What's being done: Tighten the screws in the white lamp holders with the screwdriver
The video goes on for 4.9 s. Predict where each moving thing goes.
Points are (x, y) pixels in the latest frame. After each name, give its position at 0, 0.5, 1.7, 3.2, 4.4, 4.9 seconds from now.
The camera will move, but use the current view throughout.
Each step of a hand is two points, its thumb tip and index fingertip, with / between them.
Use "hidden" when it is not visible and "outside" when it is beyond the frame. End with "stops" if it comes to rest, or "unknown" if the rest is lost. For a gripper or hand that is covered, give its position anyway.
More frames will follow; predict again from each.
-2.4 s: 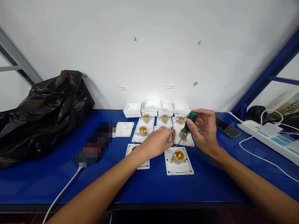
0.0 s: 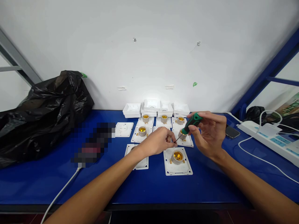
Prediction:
green and black screwdriver: (188, 128) (197, 121) (191, 134) (194, 131) (191, 134) (188, 136)
white lamp holder with brass socket: (178, 161) (178, 161) (178, 165) stops
left hand: (177, 146)/(175, 146) (185, 155)/(177, 140) (185, 180)/(175, 158) (187, 182)/(177, 160) (186, 176)/(177, 158) (186, 176)/(177, 159)
right hand: (187, 128)/(200, 117) (204, 113)/(216, 107) (193, 128)/(202, 119) (197, 122)/(206, 114) (193, 126)/(201, 118) (190, 130)/(197, 121)

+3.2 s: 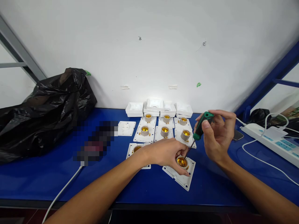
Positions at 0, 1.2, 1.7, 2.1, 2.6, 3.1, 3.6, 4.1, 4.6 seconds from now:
green and black screwdriver: (199, 131) (196, 135) (193, 136) (191, 139) (191, 140) (187, 140) stops
left hand: (191, 183)/(180, 160) (189, 177)/(180, 159) stops
right hand: (202, 122)/(212, 115) (198, 127)/(207, 118) (195, 131)/(203, 122) (192, 135)/(201, 124) (192, 138)/(199, 125) (187, 142)/(193, 125) (184, 143)/(185, 126) (184, 143)/(190, 125) (183, 143)/(186, 124)

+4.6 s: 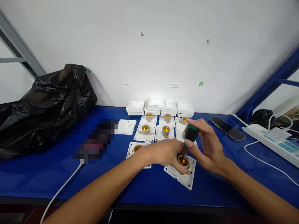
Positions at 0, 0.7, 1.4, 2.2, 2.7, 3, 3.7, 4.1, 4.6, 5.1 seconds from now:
green and black screwdriver: (188, 139) (189, 139) (189, 138) (191, 138) (188, 138) (190, 138) (188, 140) (193, 140) stops
right hand: (185, 143)/(190, 124) (186, 142)/(188, 122) (186, 141)/(188, 122) (184, 140)/(196, 120) (186, 140)/(191, 121) (187, 138)/(194, 121) (187, 140)/(190, 125) (199, 134)/(198, 122) (194, 131)/(202, 123) (196, 134)/(202, 124)

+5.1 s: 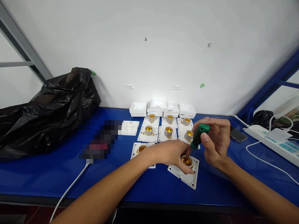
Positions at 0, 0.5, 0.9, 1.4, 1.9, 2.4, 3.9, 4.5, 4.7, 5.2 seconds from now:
right hand: (199, 135)/(205, 125) (200, 134)/(204, 125) (198, 134)/(205, 125) (196, 136)/(206, 126) (194, 138)/(204, 126) (192, 138)/(200, 125) (187, 137)/(200, 123) (194, 138)/(195, 122) (196, 137)/(196, 122) (199, 136)/(195, 122)

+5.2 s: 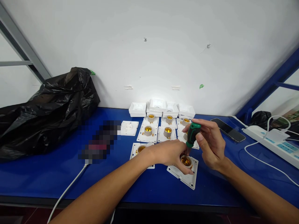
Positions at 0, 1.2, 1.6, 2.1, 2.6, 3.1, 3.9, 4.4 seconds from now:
green and black screwdriver: (191, 139) (191, 140) (191, 141) (193, 139) (195, 138) (199, 139) (196, 137) (193, 137)
left hand: (195, 179)/(185, 161) (194, 179)/(183, 161) (195, 179)/(182, 162) (195, 179)/(183, 159) (193, 178)/(183, 159) (192, 176)/(182, 159) (193, 177)/(184, 159) (198, 171)/(183, 157)
right hand: (198, 137)/(194, 122) (198, 137)/(194, 122) (192, 138)/(194, 126) (198, 133)/(194, 124) (207, 125)/(201, 123) (211, 127)/(203, 125) (205, 128)/(196, 122) (199, 123)/(192, 124)

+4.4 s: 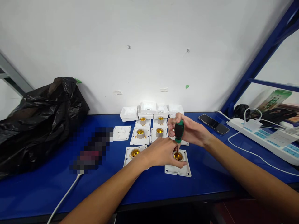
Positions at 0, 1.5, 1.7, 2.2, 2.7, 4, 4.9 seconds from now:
green and black screwdriver: (178, 136) (184, 134) (182, 133) stops
right hand: (182, 123)/(177, 124) (193, 124)/(186, 120) (188, 119)/(181, 120) (189, 121)/(184, 120) (190, 119)/(183, 122) (186, 121)/(180, 120) (186, 122)/(181, 120)

